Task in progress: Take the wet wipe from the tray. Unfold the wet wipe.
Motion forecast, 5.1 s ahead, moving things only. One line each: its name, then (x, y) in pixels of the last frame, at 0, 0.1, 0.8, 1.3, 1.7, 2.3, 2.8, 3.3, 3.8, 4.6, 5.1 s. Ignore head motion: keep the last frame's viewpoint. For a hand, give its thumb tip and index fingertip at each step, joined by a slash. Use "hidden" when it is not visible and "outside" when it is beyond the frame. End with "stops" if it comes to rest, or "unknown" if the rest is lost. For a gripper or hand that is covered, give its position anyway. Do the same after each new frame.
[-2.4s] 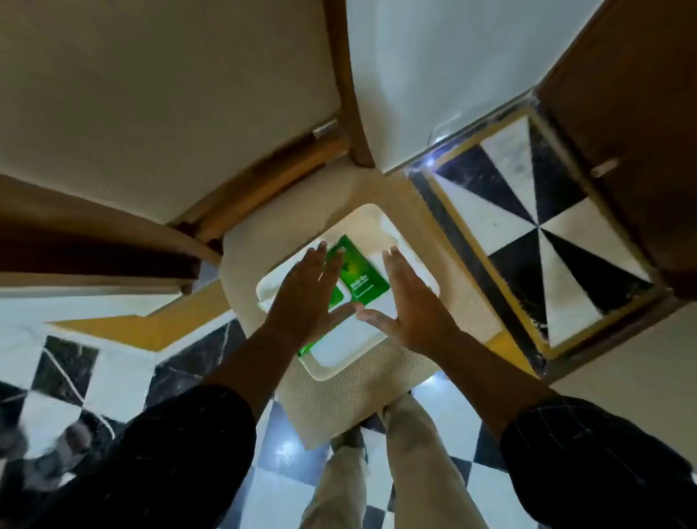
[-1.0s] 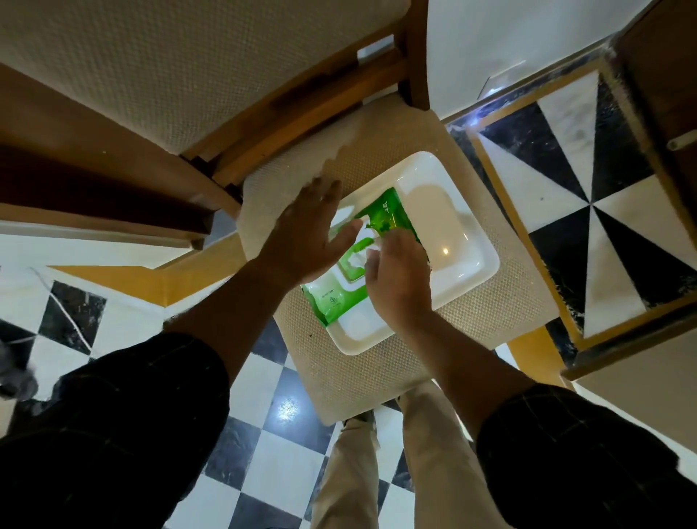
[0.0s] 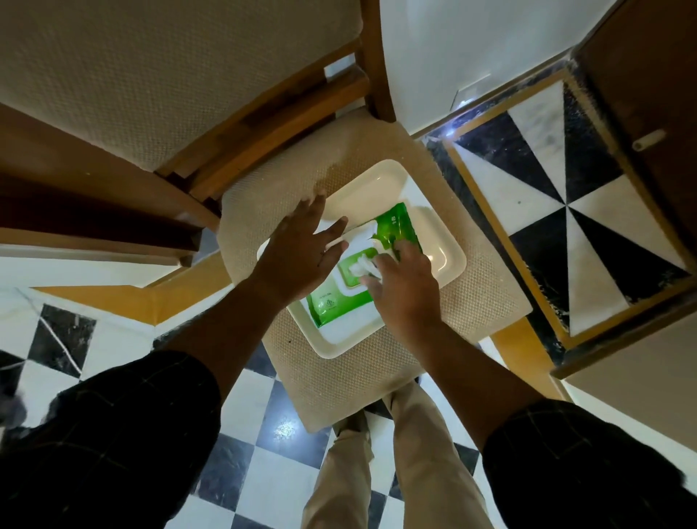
white wet wipe: (366, 266) (366, 263) (472, 250) hidden hidden hidden hidden hidden hidden hidden hidden
green wet wipe pack with flip lid: (357, 267) (354, 271) (360, 287) (360, 287) hidden hidden hidden hidden hidden hidden hidden
left hand: (340, 243)/(341, 219) (335, 245)/(334, 222) (391, 356)/(357, 297) unknown
right hand: (368, 277)/(379, 260) (375, 272)/(381, 259) (493, 259)/(479, 266) unknown

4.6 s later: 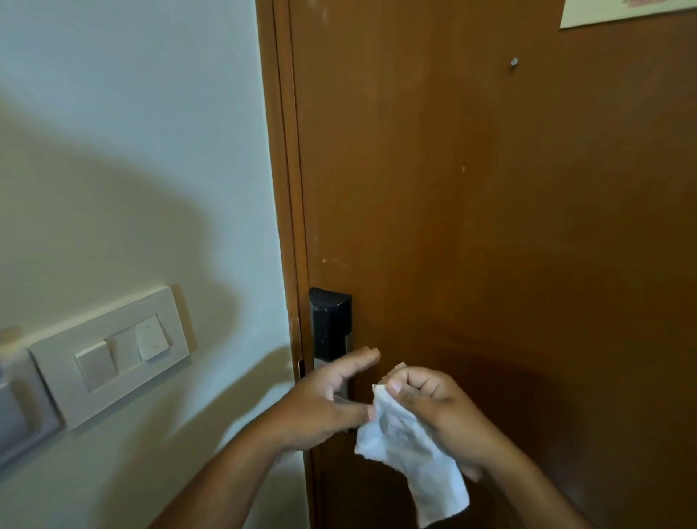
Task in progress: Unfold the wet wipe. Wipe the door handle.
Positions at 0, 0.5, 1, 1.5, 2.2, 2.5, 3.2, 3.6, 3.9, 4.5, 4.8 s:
white wet wipe: (408, 449) (377, 427) (335, 404) (330, 395) (334, 390) (350, 390) (323, 402) (319, 402) (339, 423) (321, 396) (354, 423)
left hand: (382, 404)/(388, 354) (368, 379)/(342, 374) (338, 368)/(316, 363) (349, 329)/(313, 275) (390, 292)/(358, 231) stops
right hand: (383, 376)/(381, 404) (392, 414)/(395, 416) (355, 443)/(358, 398) (327, 423)/(343, 423) (335, 407)/(352, 415) (334, 398)/(339, 394) (322, 408)/(314, 377) (327, 408)/(314, 377) (354, 431)/(339, 409) (318, 396)/(313, 362) (369, 431)/(352, 405)

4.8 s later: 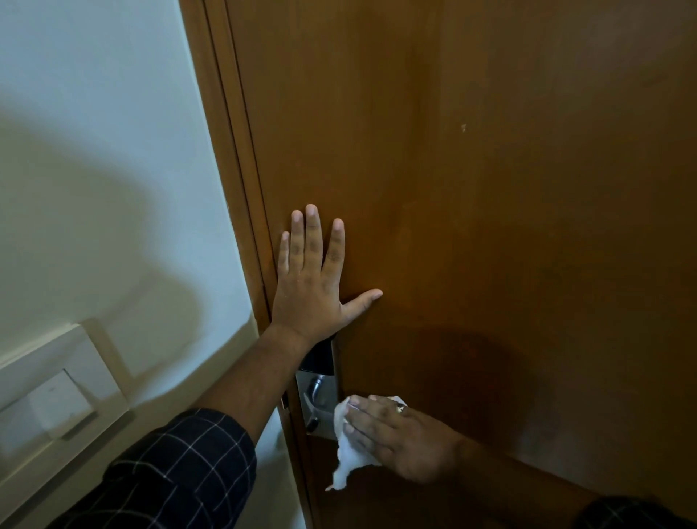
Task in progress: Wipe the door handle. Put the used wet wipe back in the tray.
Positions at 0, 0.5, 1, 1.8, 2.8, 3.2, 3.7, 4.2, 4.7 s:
white wet wipe: (353, 438) (358, 436) (352, 436) (359, 418) outside outside hidden hidden hidden
left hand: (377, 287)/(334, 216) (377, 287)/(333, 217) (377, 286)/(334, 216) (376, 289)/(334, 221) outside outside unknown
right hand: (371, 445)/(348, 418) (377, 429)/(364, 418) (359, 456)/(349, 409) (361, 426)/(348, 414) outside outside unknown

